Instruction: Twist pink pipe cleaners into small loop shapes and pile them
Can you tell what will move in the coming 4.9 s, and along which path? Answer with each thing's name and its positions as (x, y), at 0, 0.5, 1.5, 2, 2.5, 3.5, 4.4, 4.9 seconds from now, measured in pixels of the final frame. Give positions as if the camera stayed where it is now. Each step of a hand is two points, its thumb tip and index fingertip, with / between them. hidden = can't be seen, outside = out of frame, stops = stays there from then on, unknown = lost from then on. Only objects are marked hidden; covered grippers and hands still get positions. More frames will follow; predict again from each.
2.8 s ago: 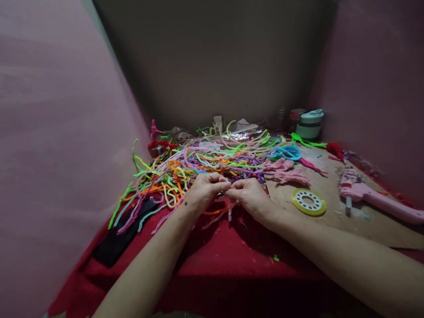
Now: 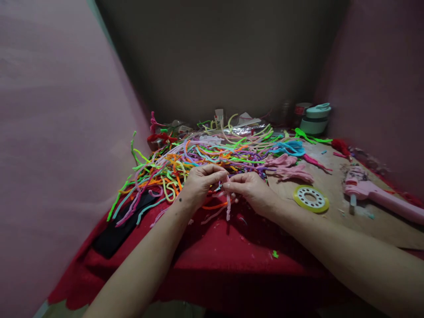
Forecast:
pink pipe cleaner loop: (228, 188) (229, 184) (230, 179) (231, 179) (233, 178) (232, 172) (233, 171) (236, 172)
left hand: (227, 174)/(227, 178) (224, 167)/(226, 171) (230, 179)/(228, 177) (231, 185)/(230, 179) (228, 179)/(230, 171) (235, 178)/(231, 172) stops
right hand: (223, 186)/(230, 195) (225, 186)/(233, 192) (228, 180)/(232, 188) (227, 180)/(233, 187) (229, 178)/(238, 187) (236, 173)/(235, 176) (235, 177)/(232, 175) (236, 179)/(233, 178)

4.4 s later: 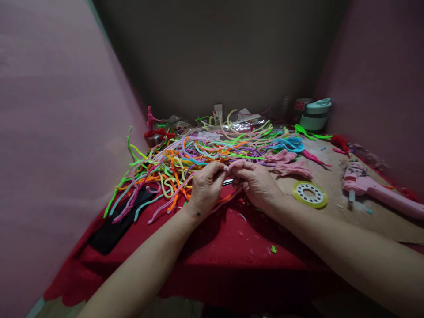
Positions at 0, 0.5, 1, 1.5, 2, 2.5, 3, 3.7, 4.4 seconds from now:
pink pipe cleaner loop: (231, 167) (234, 167) (229, 166) (230, 170) (230, 167) (232, 167) (233, 169) (236, 165) (246, 159)
left hand: (228, 172)/(229, 174) (231, 174)/(230, 178) (229, 170)/(226, 175) (232, 173)/(227, 179) (234, 173)/(229, 179) (232, 174)/(228, 170) (231, 174)/(226, 174) (236, 174)/(233, 183) (220, 167)/(215, 174)
right hand: (233, 173)/(231, 171) (235, 175)/(231, 173) (231, 175)/(230, 174) (235, 163)/(232, 169) (232, 167)/(232, 170) (229, 173)/(233, 175) (229, 177)/(233, 177) (233, 171)/(236, 173) (240, 164)/(244, 166)

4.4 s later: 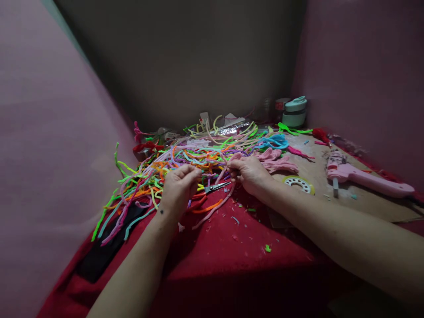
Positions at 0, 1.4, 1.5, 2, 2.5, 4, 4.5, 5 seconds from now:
pink pipe cleaner loop: (233, 161) (219, 176) (218, 177) (220, 174) (217, 175) (214, 177) (218, 173) (219, 174)
left hand: (207, 172)/(203, 180) (219, 177)/(215, 183) (217, 177)/(213, 184) (219, 178)/(216, 180) (222, 181)/(217, 186) (216, 180)/(212, 184) (218, 179)/(217, 181) (212, 174)/(211, 177)
right hand: (227, 167)/(231, 168) (218, 184)/(220, 184) (217, 184)/(220, 183) (221, 180)/(223, 179) (221, 173)/(219, 175) (216, 167)/(214, 176) (214, 174)/(214, 175) (215, 174)/(220, 183)

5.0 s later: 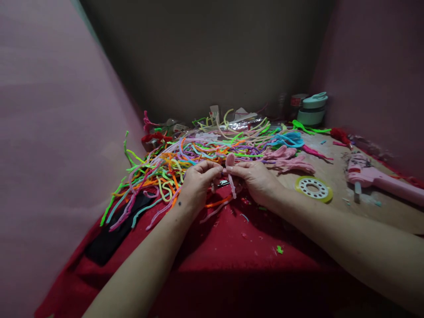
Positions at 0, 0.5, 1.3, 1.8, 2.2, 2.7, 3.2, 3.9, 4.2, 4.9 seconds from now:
left hand: (224, 168)/(221, 170) (224, 171)/(222, 175) (229, 169)/(225, 178) (235, 172)/(230, 167) (234, 173)/(230, 174) (231, 172)/(227, 178) (231, 174)/(228, 171) (230, 175)/(232, 179) (224, 168)/(226, 173) (227, 178)/(224, 185)
right hand: (226, 168)/(230, 177) (228, 174)/(234, 178) (230, 170)/(238, 177) (228, 169)/(233, 173) (232, 164)/(231, 168) (232, 168)/(229, 174) (230, 173)/(232, 177) (229, 176)/(232, 176) (230, 170)/(228, 175) (230, 175)/(233, 182)

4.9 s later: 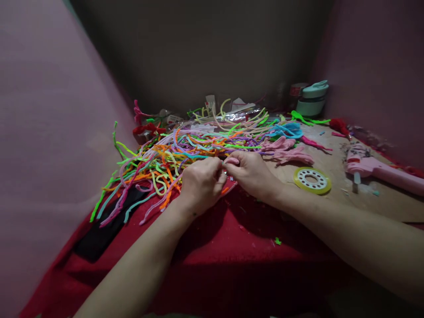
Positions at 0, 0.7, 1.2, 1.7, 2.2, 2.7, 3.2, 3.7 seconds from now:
pink pipe cleaner loop: (229, 162) (224, 160) (230, 157) (229, 154) (233, 155) (229, 153) (233, 148) (215, 162)
left hand: (224, 169)/(221, 177) (216, 160)/(222, 172) (224, 170)/(221, 176) (223, 163)/(223, 177) (225, 171)/(224, 178) (226, 166)/(230, 178) (223, 164)/(218, 173) (220, 159)/(222, 166)
right hand: (227, 166)/(231, 174) (224, 162)/(225, 165) (229, 165)/(232, 170) (224, 160)/(227, 167) (225, 162)/(232, 167) (222, 160)/(226, 165) (228, 160)/(229, 165) (221, 174)/(225, 181)

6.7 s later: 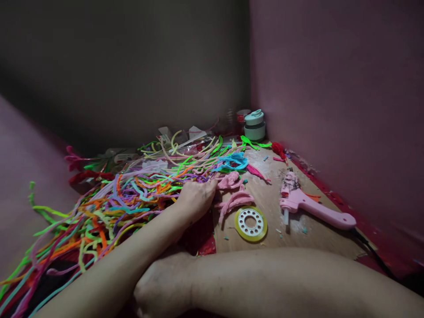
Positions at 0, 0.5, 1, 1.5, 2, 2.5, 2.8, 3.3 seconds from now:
long pink pipe cleaner: (173, 252) (173, 252) (173, 252) (172, 250) (160, 238) (146, 235) (141, 236) (146, 217)
left hand: (211, 191)/(211, 187) (210, 185)/(209, 181) (136, 253)/(136, 256) (129, 289)/(133, 292) (99, 291)/(106, 295) (84, 269)/(93, 267) (58, 256)/(68, 245) (73, 260)/(72, 246)
right hand: (133, 317)/(144, 309) (134, 311)/(141, 303) outside (145, 283)/(140, 276) (160, 236)/(168, 240) (140, 254)/(148, 260) (138, 261)/(153, 255) (139, 248)/(148, 249)

